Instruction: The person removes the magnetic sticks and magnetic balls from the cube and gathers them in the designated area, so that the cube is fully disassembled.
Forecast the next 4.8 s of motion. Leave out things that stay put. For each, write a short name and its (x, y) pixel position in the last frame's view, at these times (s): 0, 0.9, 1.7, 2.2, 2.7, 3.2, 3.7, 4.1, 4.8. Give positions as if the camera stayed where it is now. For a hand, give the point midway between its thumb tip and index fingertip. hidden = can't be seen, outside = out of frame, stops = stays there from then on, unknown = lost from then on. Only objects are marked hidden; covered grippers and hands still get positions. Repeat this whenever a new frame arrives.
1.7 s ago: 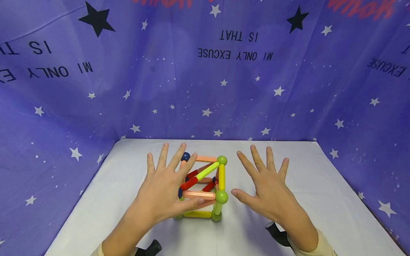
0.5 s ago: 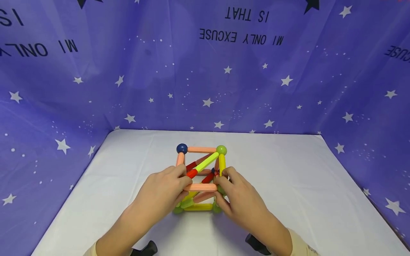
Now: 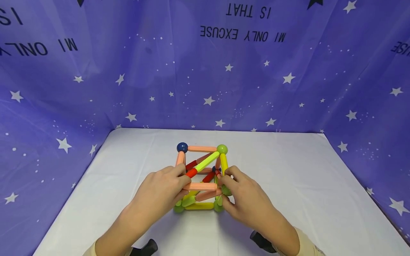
green magnetic ball: (226, 189) (227, 189) (230, 190) (244, 181) (246, 155) (244, 150) (239, 146) (239, 148) (239, 150)
long pink magnetic stick: (208, 195) (207, 191) (210, 190) (226, 202) (250, 177) hidden hidden hidden (249, 168)
right hand: (220, 191) (221, 192) (221, 192) (235, 185) (241, 153) (241, 151) (238, 145) (240, 146) (245, 155)

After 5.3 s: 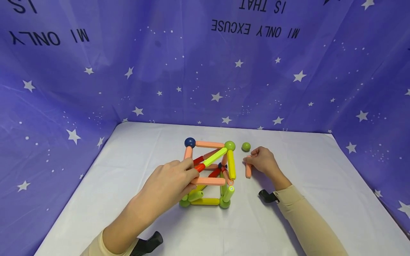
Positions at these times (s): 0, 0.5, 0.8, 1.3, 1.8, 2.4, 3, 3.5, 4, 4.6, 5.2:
long yellow magnetic stick: (231, 164) (231, 164) (231, 164) (231, 165) (242, 161) (259, 161) (252, 168) (250, 166) stops
long pink magnetic stick: (209, 181) (209, 181) (209, 181) (209, 181) (209, 181) (209, 181) (209, 181) (209, 181) (208, 182) (213, 202) (260, 160)
right hand: (248, 158) (247, 152) (238, 150) (231, 157) (237, 153) (256, 152) (251, 158) (250, 155) (205, 184) (211, 201) (259, 158)

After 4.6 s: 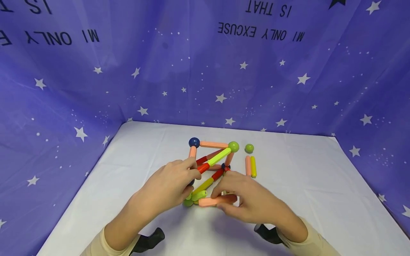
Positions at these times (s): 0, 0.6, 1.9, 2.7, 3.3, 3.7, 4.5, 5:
long pink magnetic stick: (217, 201) (264, 161) (259, 167) stops
long pink magnetic stick: (232, 178) (232, 178) (233, 179) (268, 164) (263, 168) stops
long lime green magnetic stick: (233, 195) (233, 195) (233, 195) (233, 195) (233, 195) (233, 195) (238, 196) (242, 194)
right hand: (216, 200) (262, 159) (230, 174) (267, 158) (263, 163) (245, 164) (237, 195) (245, 190)

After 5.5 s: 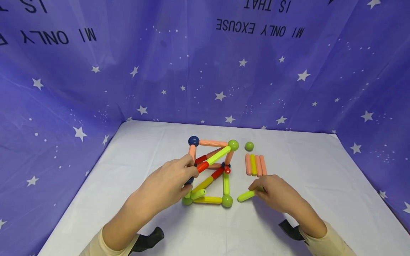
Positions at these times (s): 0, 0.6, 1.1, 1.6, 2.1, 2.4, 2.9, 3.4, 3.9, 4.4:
long lime green magnetic stick: (250, 194) (270, 162) (268, 166) (266, 164) stops
long lime green magnetic stick: (218, 155) (218, 155) (218, 155) (215, 157) (215, 160) (223, 156) (239, 140) (247, 133) (246, 141) (273, 162)
right hand: (253, 194) (272, 167) (269, 167) (223, 163) (212, 161) (220, 156) (235, 140) (246, 130) (245, 136) (269, 156)

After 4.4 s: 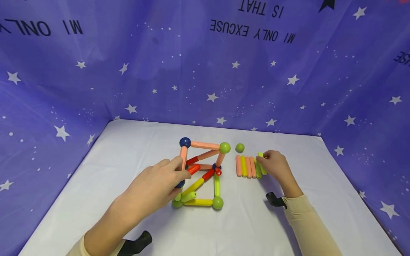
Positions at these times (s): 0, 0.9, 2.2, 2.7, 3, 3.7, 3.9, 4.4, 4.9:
short red magnetic stick: (193, 169) (193, 169) hidden (259, 161) (264, 163) (245, 193) stops
short red magnetic stick: (218, 171) (218, 171) (218, 171) (218, 171) (218, 171) (218, 171) (218, 171) (223, 171) (231, 174)
right hand: (259, 158) (251, 154) (203, 182) (255, 161) (262, 165) (241, 185) (229, 175) (222, 174) (231, 176)

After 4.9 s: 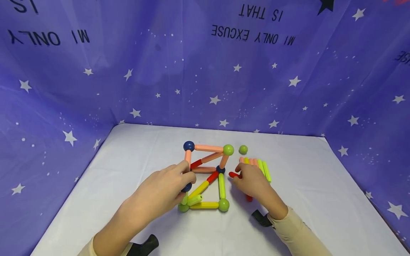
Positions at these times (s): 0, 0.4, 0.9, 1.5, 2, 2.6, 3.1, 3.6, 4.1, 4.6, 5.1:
short red magnetic stick: (235, 176) (259, 180) (255, 191) stops
short lime green magnetic stick: (195, 200) (195, 200) (195, 200) (195, 200) (195, 200) (195, 208) (195, 221) (226, 206) (258, 187) (264, 194) (261, 196)
right hand: (235, 177) (259, 185) (258, 194) (259, 191) (215, 192) (194, 214) (196, 225) (227, 209) (260, 190) (265, 196) (255, 179)

